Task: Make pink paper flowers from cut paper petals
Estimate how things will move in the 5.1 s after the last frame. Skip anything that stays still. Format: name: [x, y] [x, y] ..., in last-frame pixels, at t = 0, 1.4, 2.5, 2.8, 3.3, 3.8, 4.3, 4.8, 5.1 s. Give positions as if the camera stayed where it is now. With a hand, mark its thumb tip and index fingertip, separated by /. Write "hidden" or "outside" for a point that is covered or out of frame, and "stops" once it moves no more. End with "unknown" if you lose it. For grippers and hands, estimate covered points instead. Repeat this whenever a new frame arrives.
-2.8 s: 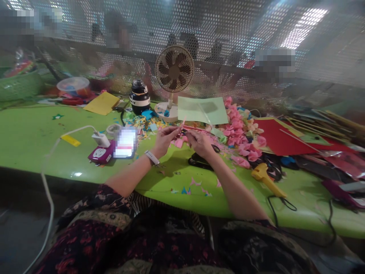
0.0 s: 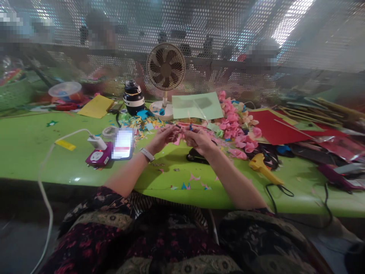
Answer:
pink paper petal: [178, 132] [179, 125] [177, 126] [179, 122] stops
right hand: [181, 130]/[184, 133] [181, 127]/[188, 138] [180, 130]/[179, 131] [183, 129]/[179, 127] [181, 130]/[178, 133] [181, 130]/[179, 127] [183, 129]/[180, 129] [180, 132]/[181, 138] [179, 133]/[178, 135]

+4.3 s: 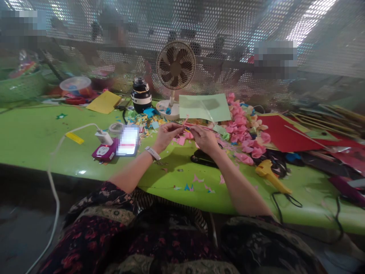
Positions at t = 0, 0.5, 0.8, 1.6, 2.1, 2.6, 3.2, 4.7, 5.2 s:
right hand: [189, 130]/[186, 129] [187, 132]/[187, 138] [185, 133]/[184, 135] [186, 131]/[182, 129] [188, 130]/[184, 128] [188, 129]/[184, 129] [189, 129]/[185, 129] [188, 130]/[185, 132] [185, 132]/[183, 125]

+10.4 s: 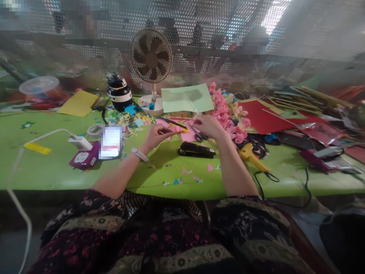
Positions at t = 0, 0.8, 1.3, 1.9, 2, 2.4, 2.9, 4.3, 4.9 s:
yellow hot glue gun: [252, 157] [252, 157] [252, 157] [252, 157] [252, 157] [252, 157] [252, 157] [252, 157] [248, 150]
pink paper petal: [170, 131] [172, 130] [171, 130] [163, 126] [164, 128] [165, 133] [174, 130] [166, 124] [168, 127]
left hand: [174, 133]/[170, 133] [173, 132]/[173, 133] [174, 132]/[173, 131] [162, 127]/[163, 126] [163, 130]/[164, 130] [165, 134]/[167, 134] [175, 130]/[172, 134] [167, 126]/[162, 128] [169, 130]/[164, 125]
right hand: [195, 126]/[193, 127] [175, 132]/[176, 132] [176, 132]/[174, 134] [176, 137]/[172, 140] [176, 138]/[172, 140] [178, 139]/[176, 142] [181, 140]/[179, 142] [254, 140]/[252, 124] [249, 158]/[253, 149]

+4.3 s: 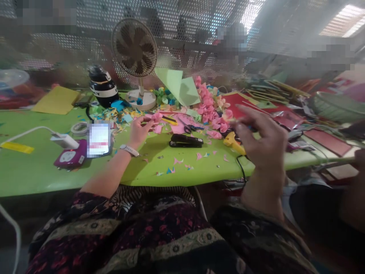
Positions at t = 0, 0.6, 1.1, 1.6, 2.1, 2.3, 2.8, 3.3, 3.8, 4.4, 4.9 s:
yellow hot glue gun: [233, 142] [231, 138] [224, 116] [199, 119] [173, 122] [172, 122] [170, 124] [172, 124] [171, 124] [170, 124] [175, 119]
right hand: [235, 127]/[232, 113] [232, 144]/[235, 137] [211, 124]/[214, 122] unknown

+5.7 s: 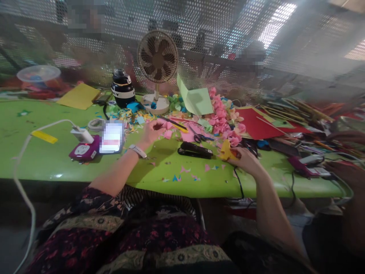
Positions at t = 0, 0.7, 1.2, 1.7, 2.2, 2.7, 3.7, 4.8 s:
yellow hot glue gun: [229, 151] [233, 159] stops
left hand: [167, 129]/[165, 127] [168, 129]/[165, 129] [171, 129]/[167, 131] [172, 129]/[173, 129] [172, 131]/[174, 129] [174, 130]/[173, 129] [171, 129]/[171, 127] [174, 131]/[174, 129]
right hand: [225, 158]/[230, 153] [182, 139]/[181, 140] [180, 130]/[181, 131] [175, 131]/[177, 132] stops

